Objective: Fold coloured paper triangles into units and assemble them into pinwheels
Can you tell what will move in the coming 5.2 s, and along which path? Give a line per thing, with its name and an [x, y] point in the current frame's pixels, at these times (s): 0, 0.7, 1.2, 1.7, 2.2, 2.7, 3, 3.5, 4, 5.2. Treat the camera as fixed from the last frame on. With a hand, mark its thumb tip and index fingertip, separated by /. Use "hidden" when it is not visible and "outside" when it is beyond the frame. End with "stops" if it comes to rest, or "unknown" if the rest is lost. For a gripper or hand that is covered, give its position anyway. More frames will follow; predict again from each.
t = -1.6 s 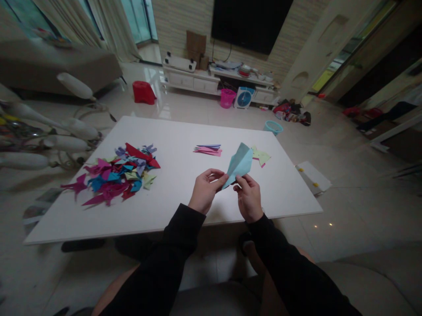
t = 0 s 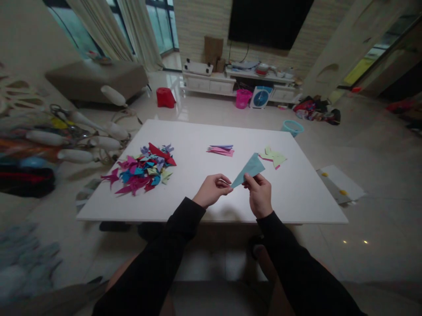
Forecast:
light blue folded paper plane: [250, 169] [250, 173] [238, 151] [225, 140] [222, 147] stops
dark red folded paper plane: [159, 153] [159, 153] [159, 153] [159, 153] [159, 153] [162, 153] [162, 142] [225, 178] [233, 180] [230, 187]
left hand: [236, 191]/[230, 185] [233, 182]/[235, 172] [227, 156]/[231, 155] [218, 145]/[221, 143] [203, 149]/[206, 146] [160, 151]/[161, 154] [159, 142]/[160, 143] [232, 169]/[228, 169] [240, 173]/[237, 173] [231, 177]/[230, 177]
right hand: [245, 173]/[246, 178] [247, 174]/[248, 174] [250, 172]/[251, 178] [233, 181]/[233, 185] [224, 185]/[224, 188] [227, 185]/[226, 188] [228, 183]/[226, 187] [232, 169]/[230, 175] [237, 169]/[238, 172] [234, 173]/[238, 172]

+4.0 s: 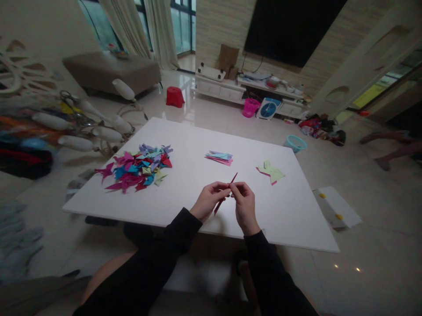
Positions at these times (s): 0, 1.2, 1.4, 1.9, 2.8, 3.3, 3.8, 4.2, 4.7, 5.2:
dark red folded paper plane: [225, 194] [221, 201] [221, 197] [221, 191] [226, 196] [223, 204] [225, 195] [213, 201] [208, 208] [217, 206]
left hand: [232, 190]/[230, 188] [223, 191]/[222, 190] [220, 187]/[219, 187] [221, 186]/[222, 189] [225, 194]/[223, 195] [221, 184]/[222, 182] [221, 185]/[215, 189] [207, 175]/[211, 182] [215, 184]/[215, 188] [219, 192]/[219, 193]
right hand: [230, 184]/[231, 187] [227, 188]/[231, 187] [229, 188]/[231, 184] [228, 187]/[228, 187] [234, 185]/[234, 186] [223, 193]/[220, 194] [216, 197]/[218, 195] [212, 197]/[213, 200] [211, 198]/[213, 198] [219, 193]/[220, 194]

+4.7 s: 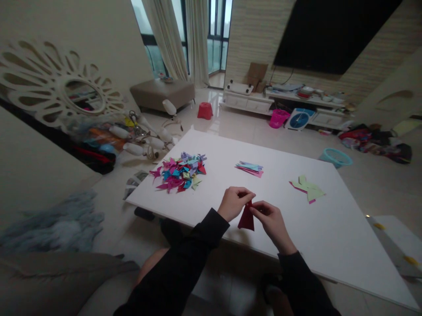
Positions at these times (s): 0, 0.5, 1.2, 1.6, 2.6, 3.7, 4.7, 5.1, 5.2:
dark red folded paper plane: [247, 217] [255, 217] [250, 214] [254, 215] [256, 217] [250, 217] [238, 208] [250, 184] [252, 174]
left hand: [256, 194]/[255, 198] [258, 203]/[257, 204] [259, 201]/[257, 201] [261, 200]/[257, 198] [261, 196]/[256, 193] [252, 195]/[251, 193] [235, 185]/[235, 191] [231, 185]/[236, 187] [232, 186]/[237, 187]
right hand: [250, 208]/[250, 208] [259, 203]/[259, 205] [255, 206]/[256, 208] [254, 206]/[256, 210] [255, 206]/[258, 205] [259, 204]/[257, 203] [238, 201]/[236, 203] [248, 184]/[247, 184] [250, 173]/[249, 174]

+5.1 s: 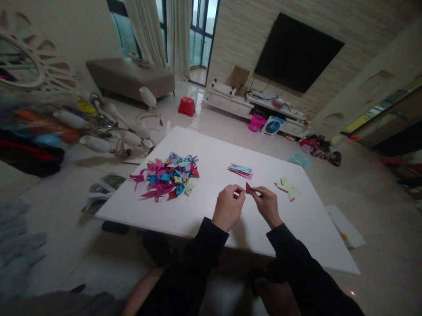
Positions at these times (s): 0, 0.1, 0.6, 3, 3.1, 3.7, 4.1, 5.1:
dark red folded paper plane: [249, 189] [249, 178] [235, 172] [241, 173] stops
lavender paper crane: hidden hidden hidden hidden hidden [265, 209] [276, 213] [267, 205]
left hand: [243, 193]/[247, 195] [244, 194]/[249, 195] [244, 197]/[248, 195] [244, 192]/[248, 192] [247, 193]/[250, 194] [250, 199]/[251, 198] [272, 217]/[268, 212] [268, 206]/[260, 202]
right hand: [250, 189]/[248, 189] [249, 178]/[247, 179] [237, 172]/[240, 173] [241, 210]/[241, 213] [243, 213]/[243, 213] [266, 208]/[265, 207] [276, 213]/[275, 211] [274, 209]/[273, 208]

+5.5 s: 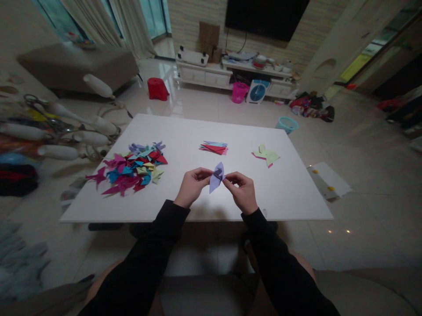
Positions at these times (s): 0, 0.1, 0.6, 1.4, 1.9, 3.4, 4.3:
lavender paper crane: [217, 176] [217, 177] [231, 175] [276, 187] stops
crimson paper crane: [158, 157] [158, 157] [158, 157] [158, 157] [158, 157] [181, 161] [218, 188]
left hand: [218, 177]/[215, 175] [218, 177]/[215, 175] [216, 179]/[213, 174] [211, 179]/[212, 178] [187, 178]/[186, 176] [178, 162]/[177, 161] [218, 180]/[220, 178]
right hand: [223, 179]/[223, 180] [224, 178]/[224, 180] [237, 175]/[237, 178] [282, 185]/[285, 181] [238, 177]/[239, 174] [240, 182]/[238, 183] [223, 181]/[222, 182]

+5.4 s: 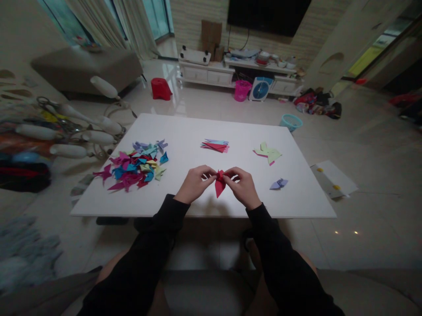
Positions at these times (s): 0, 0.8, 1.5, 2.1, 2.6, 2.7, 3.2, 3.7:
crimson paper crane: [220, 183] [219, 181] [218, 180] [218, 180] [218, 180] [218, 181] [218, 181] [234, 183]
right hand: [223, 176]/[223, 177] [224, 176]/[225, 175] [224, 175]/[224, 179] [225, 176]/[225, 180] [225, 177]/[225, 179] [225, 177]/[225, 179] [225, 177]/[224, 178] [240, 179]/[238, 181]

